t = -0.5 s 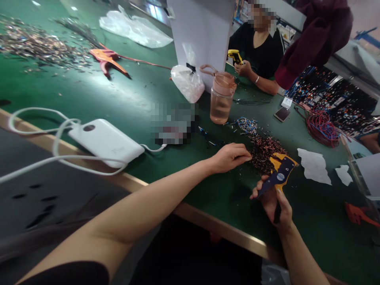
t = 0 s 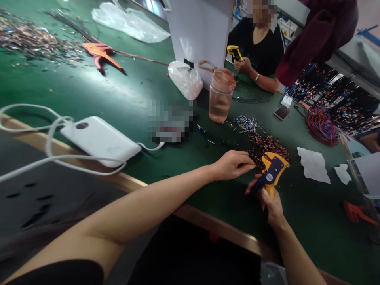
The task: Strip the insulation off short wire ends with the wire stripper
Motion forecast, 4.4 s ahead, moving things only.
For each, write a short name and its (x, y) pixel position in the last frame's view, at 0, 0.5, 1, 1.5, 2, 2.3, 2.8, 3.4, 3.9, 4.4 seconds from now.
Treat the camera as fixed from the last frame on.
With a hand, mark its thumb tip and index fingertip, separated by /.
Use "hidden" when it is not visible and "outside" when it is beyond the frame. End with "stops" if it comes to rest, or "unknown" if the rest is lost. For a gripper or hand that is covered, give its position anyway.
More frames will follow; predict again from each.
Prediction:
yellow and navy wire stripper: (271, 174) (270, 175) (278, 172) (272, 176) (272, 177) (276, 175) (281, 174) (271, 173) (272, 175) (276, 173)
bunch of thin black wires: (255, 165) (256, 169) (255, 167) (251, 155) (252, 157) (252, 157) (251, 157) (256, 168) (257, 171) (252, 155)
left hand: (254, 166)/(254, 169) (255, 170)/(256, 174) (254, 168)/(255, 171) (251, 157)/(251, 159) (251, 158)/(251, 160) (251, 158)/(251, 160) (251, 159)/(250, 161) (256, 169)/(255, 172) (256, 171)/(256, 173) (252, 157)/(251, 159)
right hand: (263, 190)/(257, 180) (261, 188)/(257, 182) (270, 186)/(262, 183) (276, 197)/(256, 186) (272, 196)/(257, 193) (270, 193)/(262, 195) (274, 188)/(265, 178) (262, 189)/(257, 180) (262, 187)/(258, 189) (275, 191)/(261, 183)

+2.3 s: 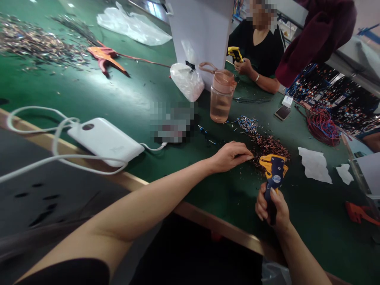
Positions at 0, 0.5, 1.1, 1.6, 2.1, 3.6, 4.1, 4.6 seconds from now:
yellow and navy wire stripper: (276, 175) (281, 174) (272, 173) (272, 175) (277, 173) (286, 174) (275, 174) (274, 174)
bunch of thin black wires: (252, 157) (251, 157) (257, 168) (257, 170) (252, 155) (251, 155) (256, 166) (258, 173)
left hand: (252, 158)/(252, 160) (252, 158)/(251, 161) (256, 169)/(255, 172) (257, 171)/(256, 173) (252, 156)/(251, 159) (252, 157)/(250, 159) (255, 168)/(254, 170) (257, 174)/(256, 177)
right hand: (271, 192)/(263, 195) (275, 187)/(266, 178) (263, 188)/(258, 179) (262, 187)/(259, 188) (276, 190)/(262, 182) (281, 188)/(268, 179) (267, 190)/(258, 180) (267, 189)/(258, 182)

